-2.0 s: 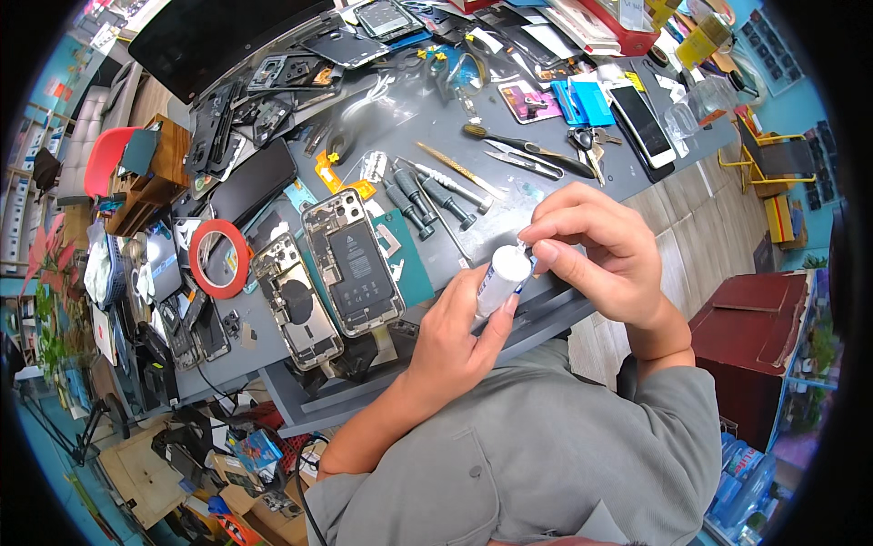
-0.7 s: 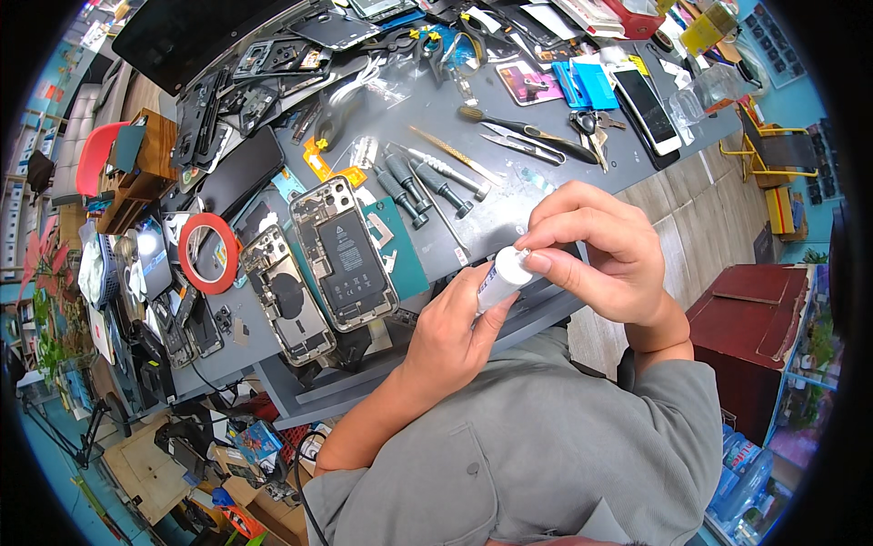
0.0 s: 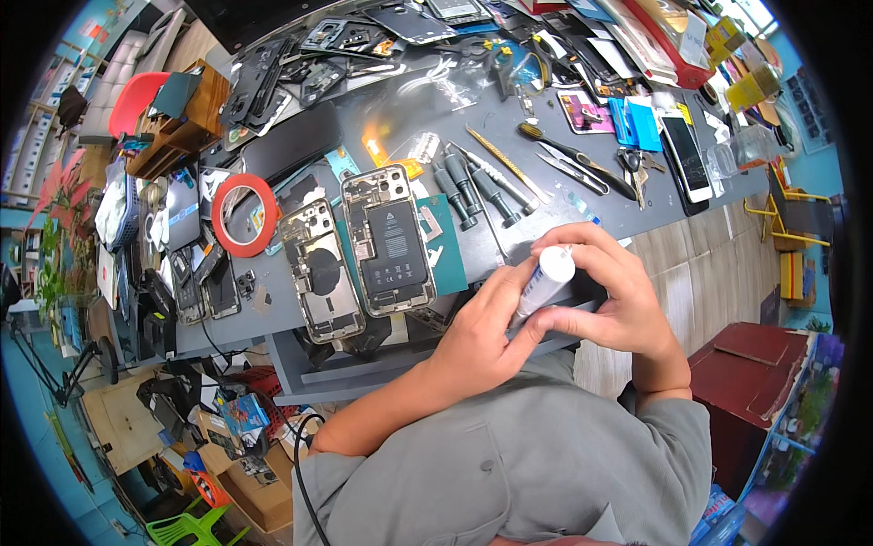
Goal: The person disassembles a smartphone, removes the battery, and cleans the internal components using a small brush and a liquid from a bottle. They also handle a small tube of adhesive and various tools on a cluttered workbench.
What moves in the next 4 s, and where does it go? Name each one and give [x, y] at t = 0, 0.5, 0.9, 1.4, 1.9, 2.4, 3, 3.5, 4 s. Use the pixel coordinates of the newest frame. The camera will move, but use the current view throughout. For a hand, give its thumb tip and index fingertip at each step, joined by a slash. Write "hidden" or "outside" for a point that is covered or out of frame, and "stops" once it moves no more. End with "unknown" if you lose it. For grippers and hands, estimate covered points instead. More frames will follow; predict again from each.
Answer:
white and blue adhesive tube: [544, 283] [617, 220] [623, 123] [614, 125] [614, 127] [612, 110] [620, 97] [623, 64] [598, 56]
left hand: [542, 316]/[534, 263] [556, 345]/[557, 265] [522, 366]/[535, 325] [522, 367]/[536, 337] [522, 365]/[534, 337] [521, 361]/[532, 335] [516, 358]/[529, 335] stops
right hand: [543, 323]/[546, 259] [607, 247]/[621, 189] [615, 133]/[623, 102] [606, 134]/[616, 105] [605, 134]/[616, 108] [602, 119]/[613, 98] [611, 99]/[627, 88] [613, 63]/[628, 55] [600, 62]/[617, 48]

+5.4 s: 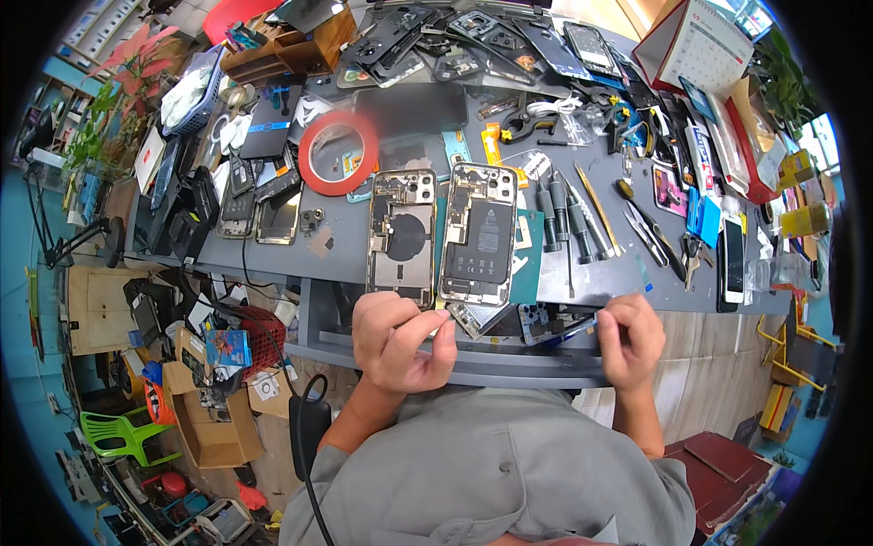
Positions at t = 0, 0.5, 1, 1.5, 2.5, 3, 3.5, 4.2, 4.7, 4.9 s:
left hand: [441, 323]/[440, 314] [460, 317]/[464, 307] [465, 325]/[466, 317] [457, 323]/[461, 316] [412, 294]/[425, 274] [403, 248]/[411, 234] [373, 252]/[382, 234] [348, 248]/[350, 233] [352, 227]/[348, 207] [370, 231]/[356, 201]
right hand: [601, 311]/[609, 314] [599, 300]/[606, 302] [607, 296]/[611, 301] [607, 295]/[612, 300] [469, 238]/[468, 214] [492, 218]/[495, 202] [492, 216]/[494, 204] [508, 184]/[507, 175] [502, 174]/[501, 162] [471, 182]/[470, 167]

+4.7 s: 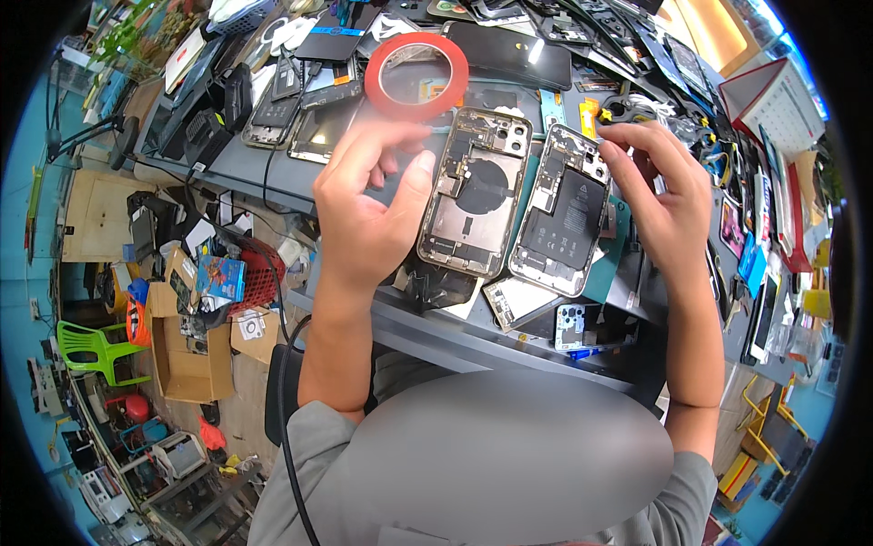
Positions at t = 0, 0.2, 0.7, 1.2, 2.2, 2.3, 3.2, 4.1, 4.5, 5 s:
phone chassis with round charging coil: [476, 191] [476, 191] [481, 193] [482, 191] [425, 190] [431, 181] [460, 180] [462, 186] [464, 186] [470, 187]
phone logic board: [461, 149] [461, 149] [466, 148] [469, 142] [407, 150] [417, 137] [445, 135] [448, 141] stops
gray desk drawer: hidden hidden hidden hidden [778, 393] [778, 393] [699, 390] [737, 366] hidden hidden
left hand: [418, 160]/[420, 135] [436, 172]/[430, 132] [461, 197]/[447, 124] [471, 201]/[454, 113] [413, 175]/[412, 122] [407, 176]/[405, 123] [440, 186]/[433, 121] [442, 192]/[434, 124] [443, 192]/[435, 124] [449, 195]/[444, 123]
right hand: [607, 151]/[609, 139] [576, 148]/[576, 133] [503, 153]/[502, 127] [508, 152]/[507, 128] [567, 181]/[583, 131] [596, 197]/[613, 136] [717, 413]/[717, 417] [751, 383]/[736, 354] [749, 387]/[730, 361] [747, 408]/[735, 395]

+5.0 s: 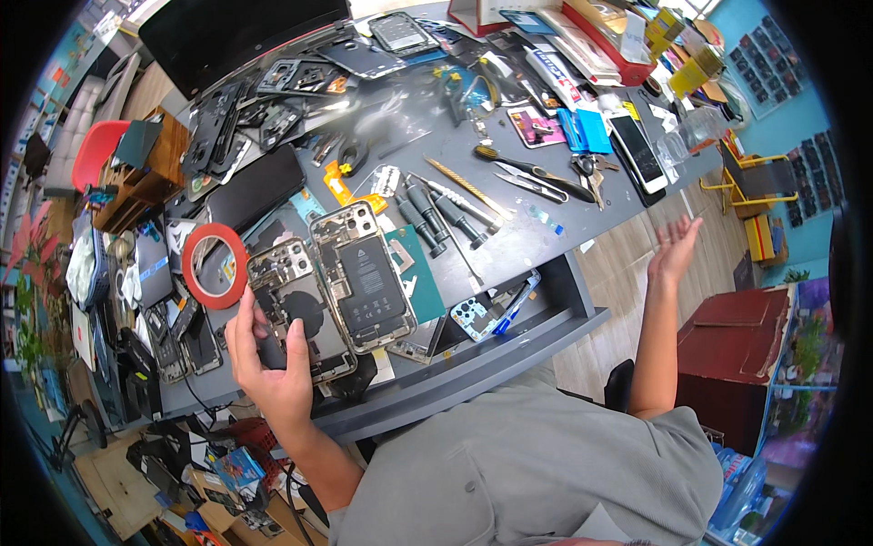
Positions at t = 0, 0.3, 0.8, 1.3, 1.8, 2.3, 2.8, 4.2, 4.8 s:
phone chassis with round charging coil: [300, 314] [304, 312] [302, 313] [302, 314] [307, 311] [308, 307] [309, 306] [320, 323] [305, 323]
phone logic board: [269, 291] [269, 286] [270, 288] [272, 289] [274, 288] [275, 286] [278, 284] [297, 287] [301, 288]
left hand: [295, 328]/[250, 290] [299, 326]/[251, 288] [306, 318]/[255, 279] [307, 318]/[254, 277] [309, 318]/[251, 277] [310, 317]/[252, 275] [311, 316]/[249, 276] [303, 329]/[287, 325] [275, 315]/[268, 316]
right hand: [699, 220]/[682, 216] [678, 167]/[677, 151] [298, 279]/[263, 265] [292, 277]/[266, 262] [282, 276]/[270, 256] [279, 264]/[275, 253] [283, 257]/[283, 248] [306, 262]/[299, 251] [275, 286]/[266, 289]

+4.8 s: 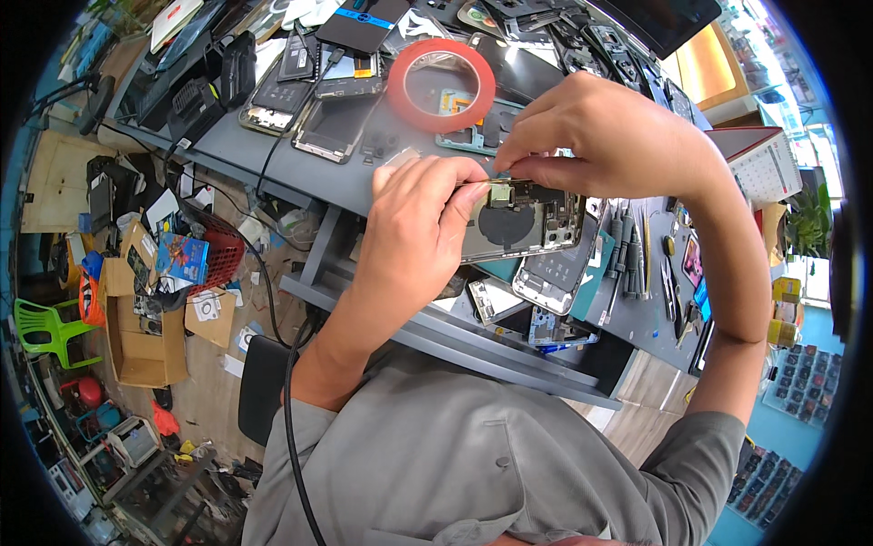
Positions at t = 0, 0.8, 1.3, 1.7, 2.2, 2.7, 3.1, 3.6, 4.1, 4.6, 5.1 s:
phone chassis with round charging coil: [506, 222] [504, 223] [499, 225] [495, 230] [458, 254] [464, 255] [467, 255] [485, 258] [492, 255] stops
phone logic board: [540, 198] [548, 206] [539, 199] [534, 204] [492, 226] [497, 227] [500, 226] [513, 230] [521, 228] stops
small SIM tray: [499, 179] [492, 177] [484, 175] [498, 172] [503, 177] [508, 182] [511, 186] [520, 189] stops
left hand: [482, 187]/[475, 180] [481, 185]/[469, 176] [478, 188]/[464, 176] [477, 198]/[463, 183] [419, 222]/[407, 213] [427, 228]/[414, 221] [429, 226]/[416, 219] [452, 223]/[448, 212] [467, 252]/[474, 208] stops
right hand: [530, 173]/[516, 164] [522, 175]/[519, 166] [513, 183]/[507, 166] [505, 161]/[508, 163] [485, 160]/[476, 144] [475, 164]/[470, 151] [527, 186]/[530, 178] [542, 232]/[545, 188] [550, 268]/[554, 225] [550, 262]/[554, 217] [549, 259]/[547, 213]

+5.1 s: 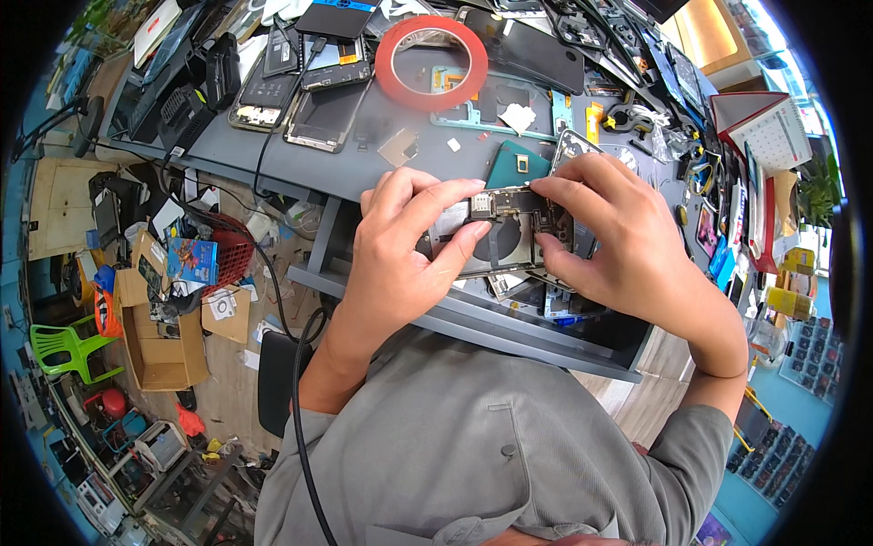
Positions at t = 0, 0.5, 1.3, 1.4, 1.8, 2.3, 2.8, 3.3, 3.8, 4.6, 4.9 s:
phone chassis with round charging coil: [496, 233] [496, 231] [497, 229] [496, 228] [496, 226] [482, 241] [418, 200] [458, 209] [467, 205] [479, 202] [485, 205]
phone logic board: [524, 202] [518, 198] [525, 199] [528, 200] [582, 180] [645, 231] [643, 229] [661, 132] [748, 125] [605, 99] [509, 8]
left hand: [471, 228]/[475, 185] [469, 225]/[471, 183] [472, 226]/[473, 177] [472, 227]/[472, 176] [469, 225]/[465, 168] [440, 248]/[446, 184] [369, 206]/[358, 160] [402, 233]/[390, 184] [423, 238]/[404, 184] [463, 277]/[419, 196] [471, 284]/[415, 197]
right hand: [557, 235]/[551, 187] [561, 240]/[549, 199] [550, 232]/[554, 206] [555, 225]/[552, 187] [605, 209]/[604, 160] [663, 253]/[664, 217] [669, 240]/[663, 215] [690, 146]/[680, 126] [769, 149]/[760, 130] [636, 93]/[619, 85] [543, 3]/[531, 1]

